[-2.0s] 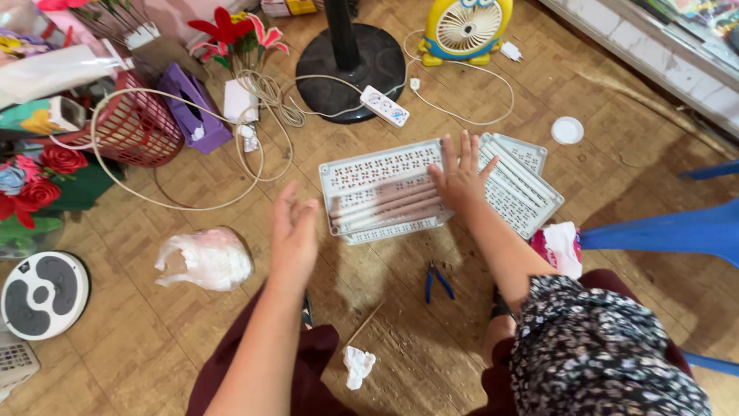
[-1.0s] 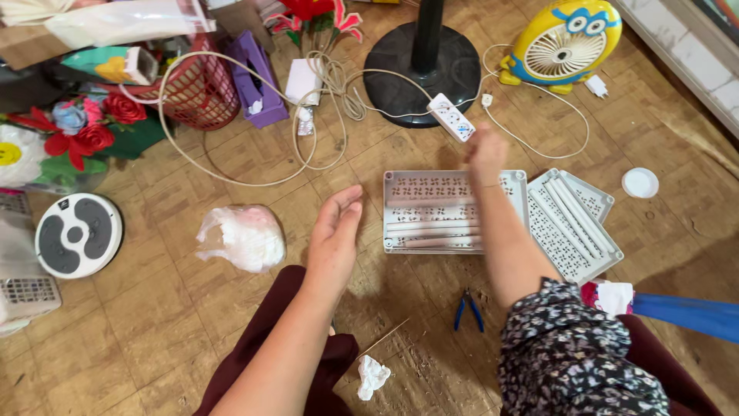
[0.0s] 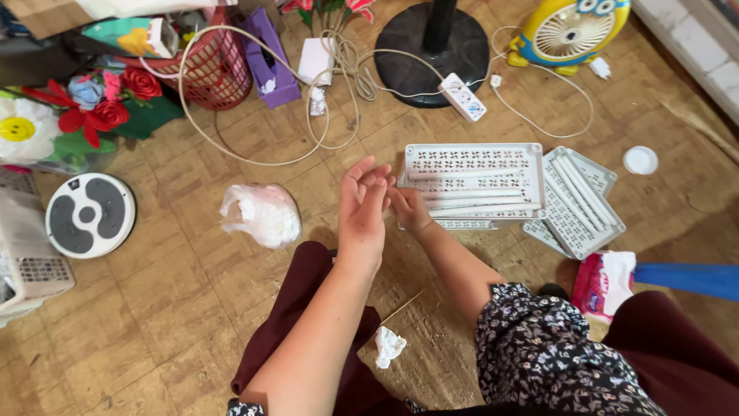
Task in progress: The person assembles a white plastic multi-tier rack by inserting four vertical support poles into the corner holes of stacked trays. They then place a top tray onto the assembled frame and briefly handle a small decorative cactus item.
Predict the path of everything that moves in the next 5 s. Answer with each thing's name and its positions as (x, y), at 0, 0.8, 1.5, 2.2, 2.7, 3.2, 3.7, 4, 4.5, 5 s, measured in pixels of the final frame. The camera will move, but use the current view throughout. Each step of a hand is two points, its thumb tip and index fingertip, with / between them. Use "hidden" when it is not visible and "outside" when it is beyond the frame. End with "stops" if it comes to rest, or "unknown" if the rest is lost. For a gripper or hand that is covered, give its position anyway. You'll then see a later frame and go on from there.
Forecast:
white plastic tiered rack: (471, 185) (479, 222) (518, 220) (518, 220) (507, 244) (511, 263) (520, 275) (524, 271) (530, 256) (538, 250)
white plastic support pole: hidden hidden hidden hidden hidden (493, 231) (575, 234) (673, 235) (648, 220) (649, 213)
blue-handled cutting pliers: (484, 287) (484, 287) (479, 283) (467, 319) stops
left hand: (378, 184)/(372, 162) (407, 197)/(397, 172) (420, 213)/(417, 190) (466, 220)/(469, 197) (474, 214)/(473, 199) (454, 219)/(454, 206) (438, 212)/(443, 199) (440, 212)/(448, 203) (464, 208)/(471, 201) (479, 210)/(486, 206)
right hand: (392, 193)/(393, 207) (527, 225)/(528, 226) (474, 296)/(475, 288) (509, 286)/(530, 281) (535, 255)/(536, 245) (525, 261)/(526, 250) (605, 239)/(618, 235) (697, 234)/(715, 234) (678, 210)/(690, 211) (670, 202)/(693, 193)

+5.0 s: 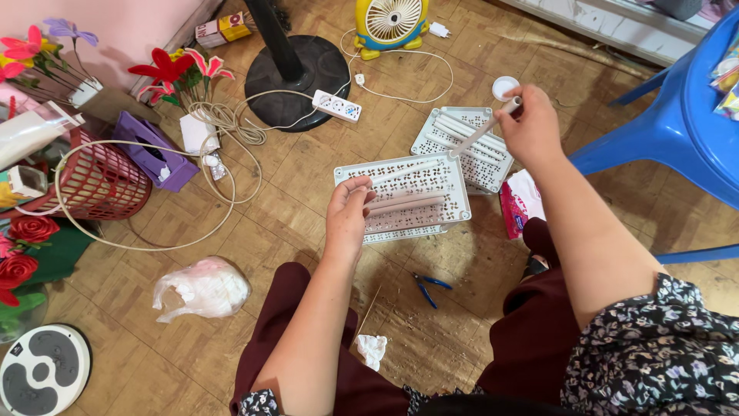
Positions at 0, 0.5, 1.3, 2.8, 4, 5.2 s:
white plastic support pole: (484, 128) (471, 125) (468, 130) (465, 121) stops
white plastic support pole: (405, 205) (405, 205) (405, 205) (399, 206) (498, 185) (486, 199)
left hand: (362, 189)/(368, 182) (361, 190)/(367, 182) (358, 192)/(365, 184) (363, 190)/(369, 181) (352, 196)/(359, 189) (350, 198)/(359, 191)
right hand: (497, 112)/(507, 98) (480, 110)/(480, 85) (471, 110)/(479, 98) (435, 205)/(425, 191) (512, 161)/(520, 153) (503, 139)/(493, 159)

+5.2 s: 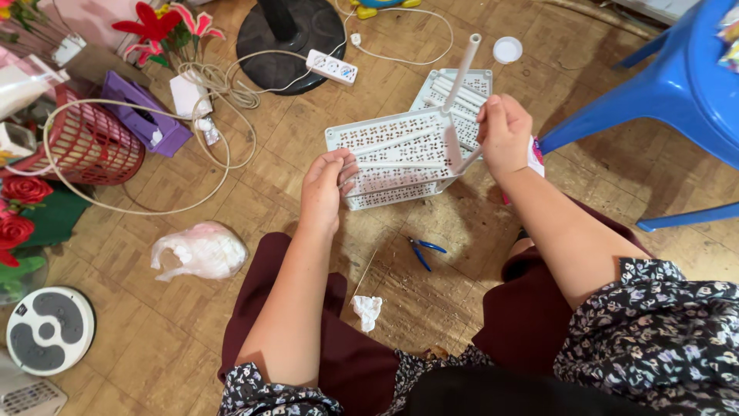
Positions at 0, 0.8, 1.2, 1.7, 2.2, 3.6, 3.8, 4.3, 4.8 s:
white plastic support pole: (473, 156) (424, 152) (354, 162) (429, 171) (484, 146) (468, 156) (472, 154) (468, 163) (484, 150)
left hand: (337, 160)/(347, 153) (390, 206)/(380, 200) (362, 157)/(372, 156) (399, 186)/(395, 179) (367, 188)/(358, 183) (364, 194)/(352, 187) (362, 194)/(352, 186) (392, 186)/(381, 177) (399, 173)/(394, 172)
right hand: (496, 97)/(485, 119) (548, 83)/(533, 105) (417, 152)/(412, 144) (433, 143)/(437, 131) (484, 126)/(503, 118) (474, 138)/(483, 125) (479, 142)/(488, 130) (469, 130)/(476, 122) (415, 158)/(415, 150)

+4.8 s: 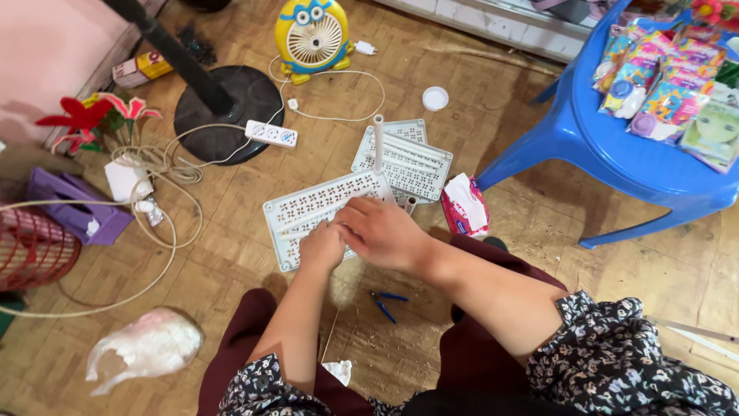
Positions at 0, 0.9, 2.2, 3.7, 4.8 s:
white plastic tiered rack: (330, 217) (324, 200) (310, 202) (328, 219) (319, 244)
white plastic support pole: (314, 216) (248, 178) (237, 189) (241, 190) (229, 203)
white plastic support pole: (303, 235) (303, 235) (303, 235) (303, 235) (256, 257)
left hand: (342, 230)/(339, 229) (259, 186)/(246, 185) (251, 192)/(237, 193) (265, 199)/(244, 194) (250, 240)/(246, 235)
right hand: (340, 231)/(339, 223) (339, 224)/(340, 217) (335, 241)/(332, 226) (350, 230)/(339, 210) (368, 269)/(370, 257)

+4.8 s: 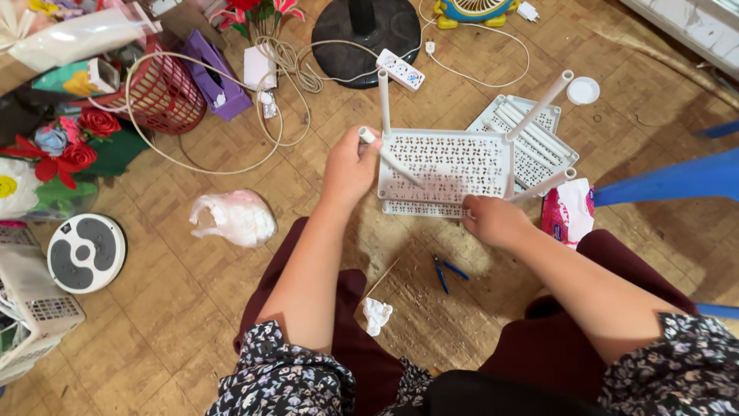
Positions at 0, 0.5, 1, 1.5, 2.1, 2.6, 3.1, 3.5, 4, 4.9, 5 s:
white plastic support pole: (539, 105) (539, 105) (539, 105) (539, 105) (539, 105) (539, 105) (539, 105) (539, 105) (526, 122) (534, 116) (532, 118)
white plastic support pole: (542, 187) (542, 187) (542, 187) (542, 187) (542, 187) (525, 193) (531, 191) (527, 186) (516, 173) stops
white plastic support pole: (385, 104) (385, 104) (385, 104) (385, 104) (385, 104) (385, 104) (385, 104) (385, 104) (372, 119) stops
white plastic support pole: (391, 158) (364, 168) (370, 172) (380, 175) (376, 186) (381, 189) (377, 183) (377, 182) (373, 200) stops
left hand: (378, 144)/(375, 139) (357, 160)/(353, 151) (364, 163)/(363, 154) (378, 169)/(380, 162) (367, 154)/(379, 167) (368, 154)/(372, 174) (365, 138)/(369, 159) (365, 135)/(367, 154) (383, 127)/(368, 97) (379, 103)/(378, 103) (381, 108)/(379, 105)
right hand: (463, 218)/(468, 208) (504, 239)/(506, 226) (502, 239)/(506, 227) (502, 231)/(509, 217) (559, 169)/(560, 170) (542, 152)/(531, 176) (569, 137)/(555, 171) (563, 135)/(549, 169) (526, 119)/(532, 104) (538, 102)/(544, 100) (538, 103)/(542, 101)

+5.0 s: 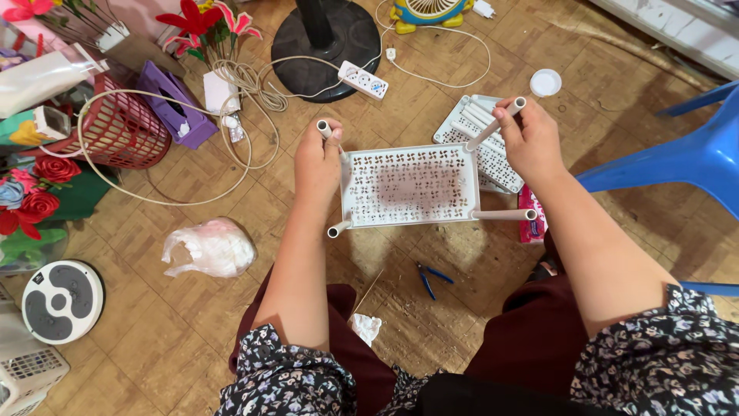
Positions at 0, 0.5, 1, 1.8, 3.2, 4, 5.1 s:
white plastic tiered rack: (410, 185) (405, 168) (413, 149) (399, 160) (400, 206) stops
white plastic support pole: (494, 125) (476, 100) (476, 100) (476, 100) (476, 100) hidden hidden
white plastic support pole: (333, 139) (325, 110) (325, 110) (325, 110) (325, 110) hidden hidden
white perforated tray holding poles: (480, 140) (480, 140) (500, 133) (496, 129) (506, 68) (425, 153) (407, 136)
left hand: (340, 131)/(338, 128) (304, 117)/(306, 103) (355, 131)/(355, 122) (417, 219)/(418, 186) (388, 240)/(380, 202) (311, 196)/(304, 172) (320, 177)/(332, 174)
right hand: (496, 111)/(501, 108) (514, 112)/(511, 104) (496, 170)/(488, 170) (494, 160)/(486, 154) (578, 99)/(545, 106) (493, 165)/(473, 172) (474, 158)/(456, 166)

